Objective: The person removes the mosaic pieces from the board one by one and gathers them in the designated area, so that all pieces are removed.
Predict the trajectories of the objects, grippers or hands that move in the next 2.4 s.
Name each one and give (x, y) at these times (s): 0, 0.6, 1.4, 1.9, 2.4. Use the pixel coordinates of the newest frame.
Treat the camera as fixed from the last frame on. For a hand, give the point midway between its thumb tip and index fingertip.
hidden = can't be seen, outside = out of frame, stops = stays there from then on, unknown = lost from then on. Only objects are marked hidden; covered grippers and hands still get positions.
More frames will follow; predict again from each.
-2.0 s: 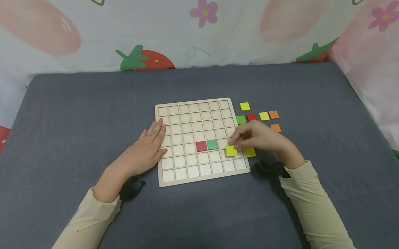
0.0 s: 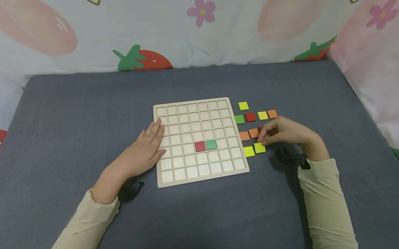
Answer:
right hand: (253, 142) (255, 142) (250, 140) (234, 138) unknown

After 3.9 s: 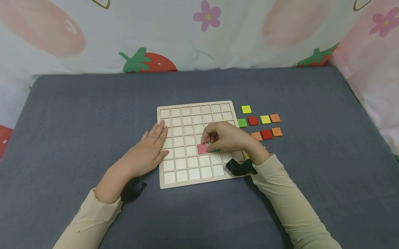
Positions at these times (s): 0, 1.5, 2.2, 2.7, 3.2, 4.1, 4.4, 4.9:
red square mosaic tile: (203, 149) (204, 148) (206, 147) (210, 147) (214, 147) (220, 147) (224, 147) (232, 148)
right hand: (203, 147) (202, 144) (204, 142) (208, 143) (211, 143) (218, 143) (221, 143) (229, 144)

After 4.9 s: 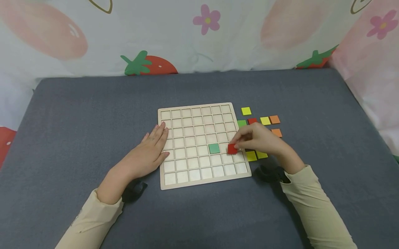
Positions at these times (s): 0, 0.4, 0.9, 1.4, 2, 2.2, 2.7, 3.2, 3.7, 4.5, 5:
red square mosaic tile: (233, 149) (238, 149) (247, 149) (257, 146) (264, 149) (267, 149) (271, 149) stops
right hand: (230, 145) (234, 145) (242, 145) (251, 143) (258, 145) (260, 144) (264, 145) (265, 144) (264, 141) (238, 141) (222, 142)

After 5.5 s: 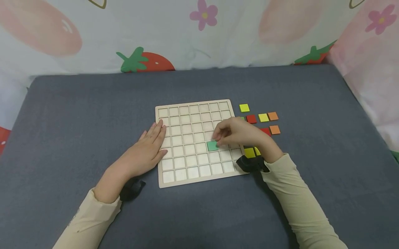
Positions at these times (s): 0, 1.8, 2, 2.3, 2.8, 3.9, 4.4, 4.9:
dark green square mosaic tile: (212, 146) (213, 146) (214, 146) (214, 145) (216, 145) (225, 145) (229, 146) (232, 145)
right hand: (213, 142) (211, 143) (212, 143) (212, 143) (214, 142) (223, 142) (226, 143) (229, 142)

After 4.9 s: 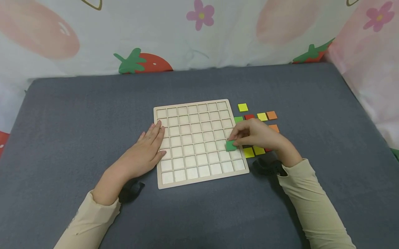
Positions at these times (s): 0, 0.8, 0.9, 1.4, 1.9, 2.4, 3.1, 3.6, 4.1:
dark green square mosaic tile: (231, 145) (235, 145) (236, 145) (241, 144) (249, 143) (257, 142) (267, 142) (276, 142) (279, 142)
right hand: (228, 142) (232, 141) (233, 141) (238, 141) (245, 140) (251, 139) (260, 138) (268, 138) (271, 139)

